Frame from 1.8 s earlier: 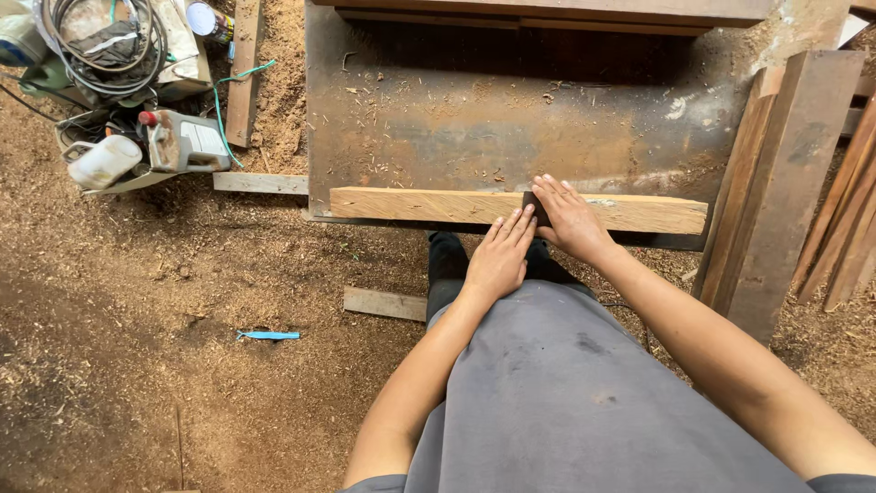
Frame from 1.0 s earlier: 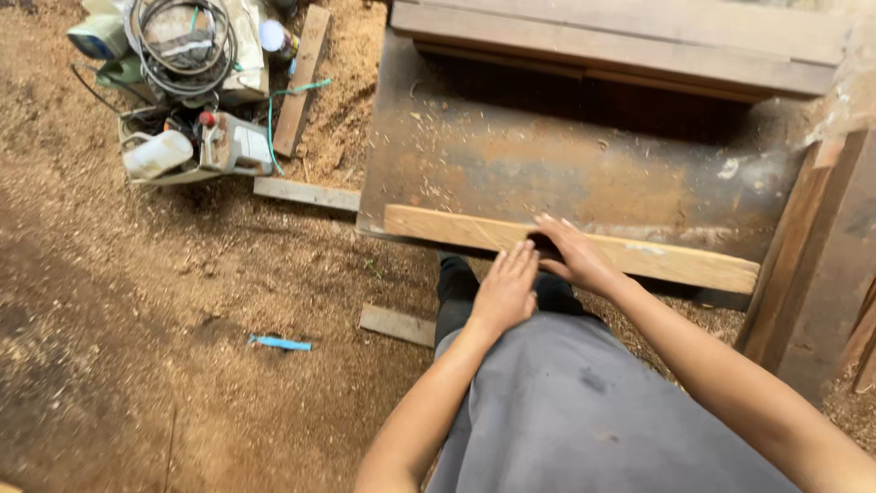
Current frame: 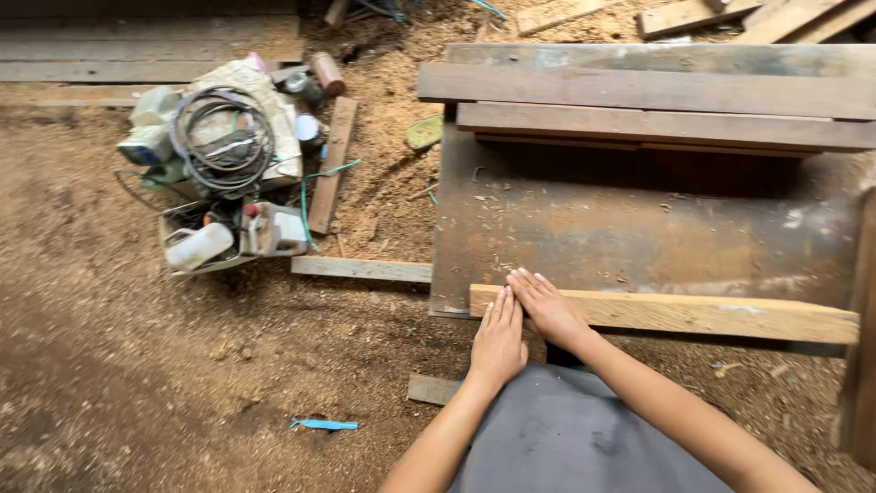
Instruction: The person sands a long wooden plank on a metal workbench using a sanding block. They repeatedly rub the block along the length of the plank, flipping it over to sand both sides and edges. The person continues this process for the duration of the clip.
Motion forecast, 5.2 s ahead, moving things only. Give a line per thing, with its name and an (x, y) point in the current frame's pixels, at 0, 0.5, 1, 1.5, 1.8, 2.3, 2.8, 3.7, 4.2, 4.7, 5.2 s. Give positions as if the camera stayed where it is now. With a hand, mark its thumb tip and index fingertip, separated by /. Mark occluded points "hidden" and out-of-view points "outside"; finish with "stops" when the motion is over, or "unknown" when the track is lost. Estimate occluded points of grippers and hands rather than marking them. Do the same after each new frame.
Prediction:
long light wooden plank: (665, 314) (644, 293) (646, 281) (665, 302) (674, 308) (668, 311) (676, 294) (667, 310) (675, 313) (680, 316) (693, 315)
small dark sanding block: (559, 298) (491, 296) (503, 286) (554, 297) (632, 307) (701, 321) (723, 306) (771, 329) (761, 330) (773, 329) (767, 315)
left hand: (520, 341)/(513, 295) (501, 322)/(490, 292) (495, 300)/(491, 290) (546, 301)/(541, 282) (620, 314)/(617, 285) (670, 339)/(670, 291) (668, 309)/(671, 271) (668, 332)/(675, 292) (678, 336)/(683, 292) (726, 359)/(750, 314) (719, 365)/(733, 323)
right hand: (522, 311)/(511, 277) (500, 303)/(482, 270) (507, 304)/(500, 266) (555, 318)/(551, 276) (638, 331)/(637, 285) (707, 348)/(700, 296) (723, 330)/(728, 278) (768, 350)/(777, 307) (764, 360)/(767, 332) (760, 342)/(767, 335) (763, 324)/(763, 320)

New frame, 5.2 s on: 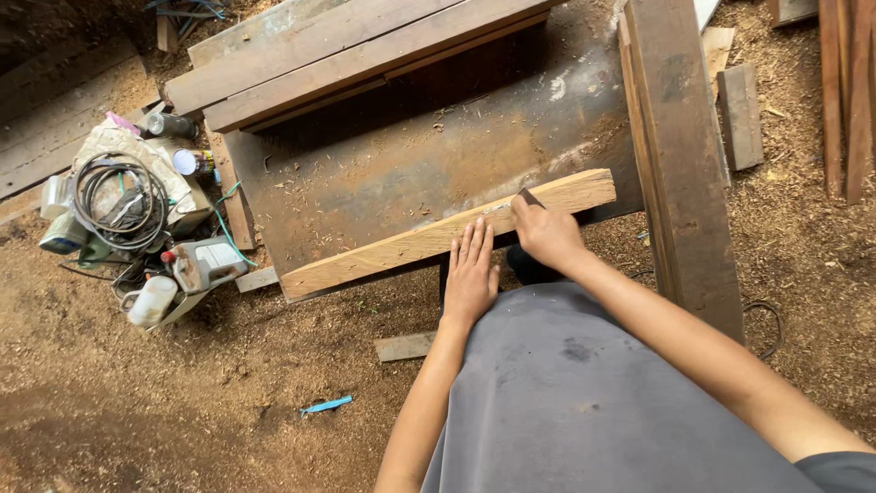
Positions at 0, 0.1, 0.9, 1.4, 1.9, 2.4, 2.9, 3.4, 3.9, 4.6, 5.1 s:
long light wooden plank: (453, 234) (451, 234) (446, 229) (413, 228) (396, 235) (405, 230) (405, 232) (385, 234) (384, 238) (409, 237) (417, 232)
small dark sanding block: (530, 200) (559, 191) (450, 219) (407, 224) (425, 226) (406, 221) (370, 231) (321, 247) (349, 246) (307, 252) (392, 231)
left hand: (496, 267)/(489, 226) (491, 270)/(486, 230) (445, 273)/(423, 244) (368, 283)/(353, 258) (343, 291)/(334, 263) (320, 284)/(300, 260) (300, 291)/(275, 265) (291, 295)/(273, 265) (286, 293)/(269, 258) (289, 284)/(270, 250) (330, 298)/(325, 257)
right hand: (526, 212)/(531, 206) (548, 204)/(554, 198) (448, 239)/(444, 229) (402, 235)/(407, 228) (407, 229)/(414, 227) (388, 226)/(394, 220) (343, 240)/(352, 237) (298, 255)/(308, 250) (329, 253)/(337, 251) (303, 266)/(308, 257) (375, 239)/(382, 237)

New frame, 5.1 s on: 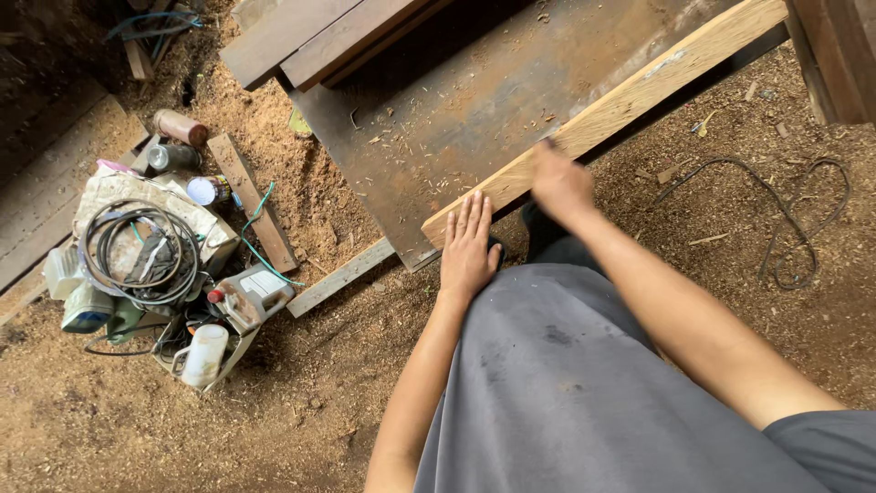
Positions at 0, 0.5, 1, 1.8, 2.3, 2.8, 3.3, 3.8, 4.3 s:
long light wooden plank: (602, 119) (617, 104) (604, 109) (595, 115) (591, 117) (614, 105) (645, 92) stops
small dark sanding block: (550, 144) (577, 129) (562, 129) (558, 120) (597, 115) (668, 70) (745, 15) outside outside
left hand: (498, 247)/(485, 198) (543, 206)/(535, 155) (549, 210)/(523, 156) (544, 218)/(529, 158) (553, 219)/(527, 157) (573, 189)/(555, 137) (660, 126)/(652, 69) (679, 126)/(662, 59) (678, 127)/(665, 61)
right hand: (533, 160)/(535, 159) (561, 145)/(559, 137) (550, 148)/(549, 143) (547, 138)/(551, 133) (595, 131)/(590, 122) (633, 88)/(632, 89) (716, 33)/(711, 32) outside outside

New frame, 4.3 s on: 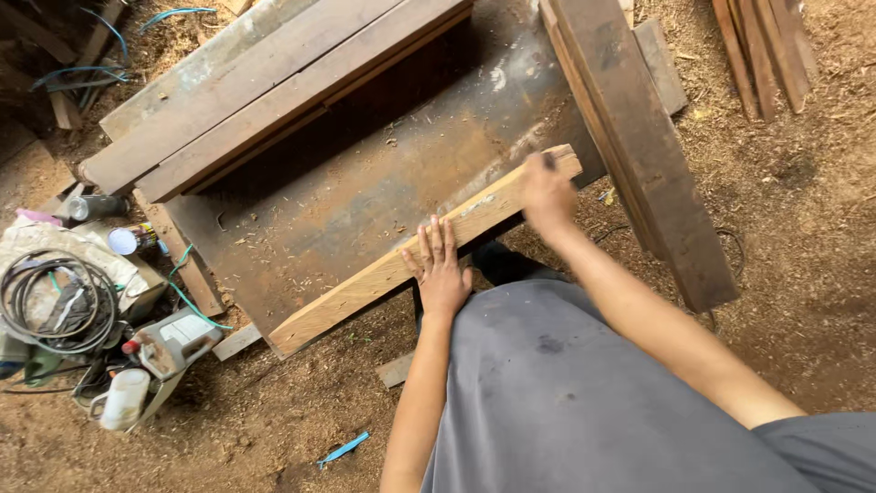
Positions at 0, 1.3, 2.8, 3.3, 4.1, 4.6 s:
long light wooden plank: (431, 246) (424, 229) (433, 245) (439, 244) (412, 248) (376, 252)
small dark sanding block: (547, 162) (508, 154) (462, 213) (456, 213) (354, 259) (332, 267)
left hand: (469, 269)/(446, 221) (451, 242)/(433, 191) (466, 274)/(437, 236) (458, 272)/(423, 234) (362, 323)/(333, 289) (316, 340)/(280, 306)
right hand: (524, 172)/(527, 170) (495, 164)/(500, 158) (446, 231)/(448, 225) (446, 233)/(448, 225) (345, 274)/(350, 265) (318, 283)/(325, 276)

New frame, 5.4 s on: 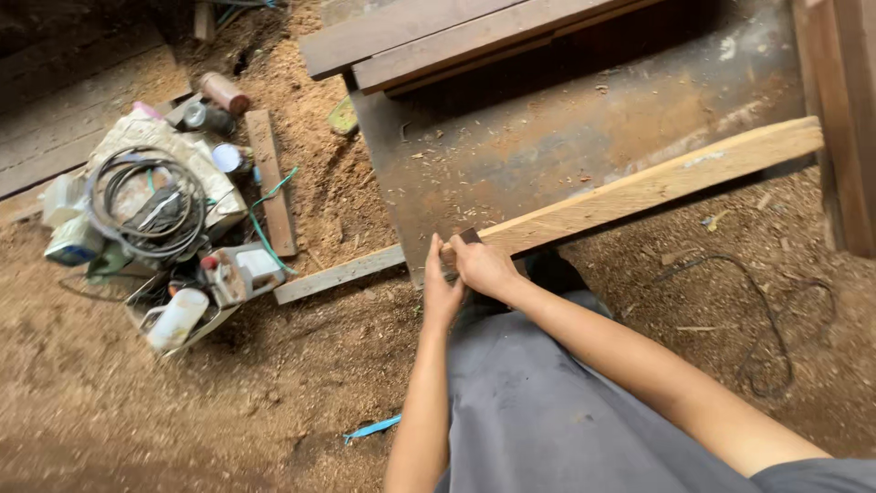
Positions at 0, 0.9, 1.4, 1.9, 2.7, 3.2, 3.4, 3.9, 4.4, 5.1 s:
long light wooden plank: (634, 192) (623, 180) (605, 191) (615, 192) (615, 195) (622, 195) (619, 195) (620, 191) (627, 194) (636, 189)
small dark sanding block: (468, 238) (474, 233) (543, 200) (586, 198) (597, 201) (589, 205) (583, 208) (545, 228) (584, 206) (641, 185)
left hand: (466, 271)/(437, 234) (467, 270)/(437, 230) (463, 276)/(440, 237) (498, 281)/(495, 233) (509, 277)/(508, 228) (520, 275)/(524, 225) (520, 277)/(526, 225) (521, 274)/(528, 221) (528, 268)/(528, 215) (593, 231)/(572, 190)
right hand: (461, 257)/(459, 243) (474, 258)/(468, 249) (530, 211)/(529, 208) (569, 208)/(570, 208) (574, 210)/(575, 209) (571, 207)/(572, 206) (565, 212)/(568, 209) (545, 230)/(548, 225) (567, 214)/(568, 214) (629, 195)/(626, 190)

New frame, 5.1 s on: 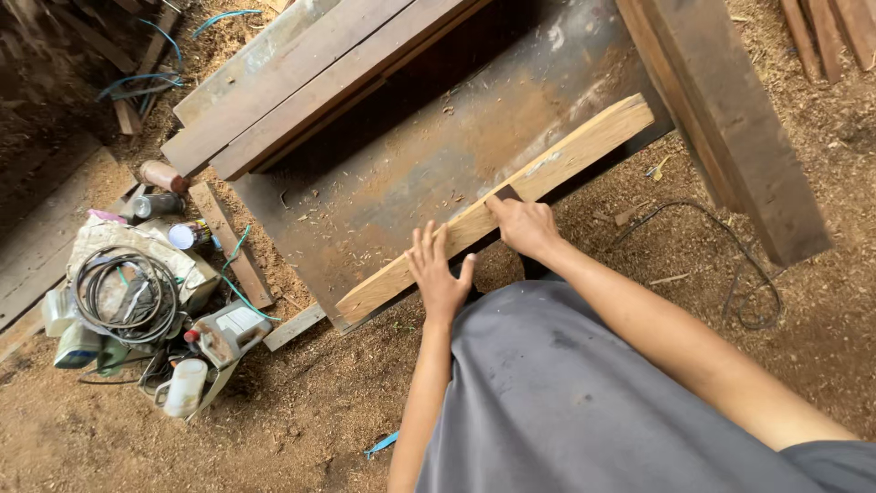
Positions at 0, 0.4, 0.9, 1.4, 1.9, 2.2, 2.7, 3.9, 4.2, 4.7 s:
long light wooden plank: (501, 204) (499, 207) (501, 210) (494, 210) (483, 213) (488, 212) (488, 212) (494, 215) (512, 204) (504, 203)
small dark sanding block: (506, 197) (562, 160) (546, 168) (510, 185) (505, 186) (506, 185) (516, 194) (507, 193) (584, 147) (633, 106)
left hand: (472, 255)/(440, 222) (506, 236)/(465, 202) (511, 254)/(468, 206) (484, 267)/(477, 215) (471, 258)/(469, 214) (470, 256)/(470, 214) (476, 250)/(468, 204) (472, 249)/(476, 203) (510, 236)/(511, 191) (539, 211)/(524, 182)
right hand: (497, 211)/(494, 205) (551, 177)/(558, 172) (532, 185)/(546, 178) (494, 204)/(511, 196) (494, 208)/(505, 195) (495, 207)/(507, 193) (500, 210)/(504, 203) (507, 203)/(506, 194) (557, 164)/(555, 160) (611, 125)/(613, 122)

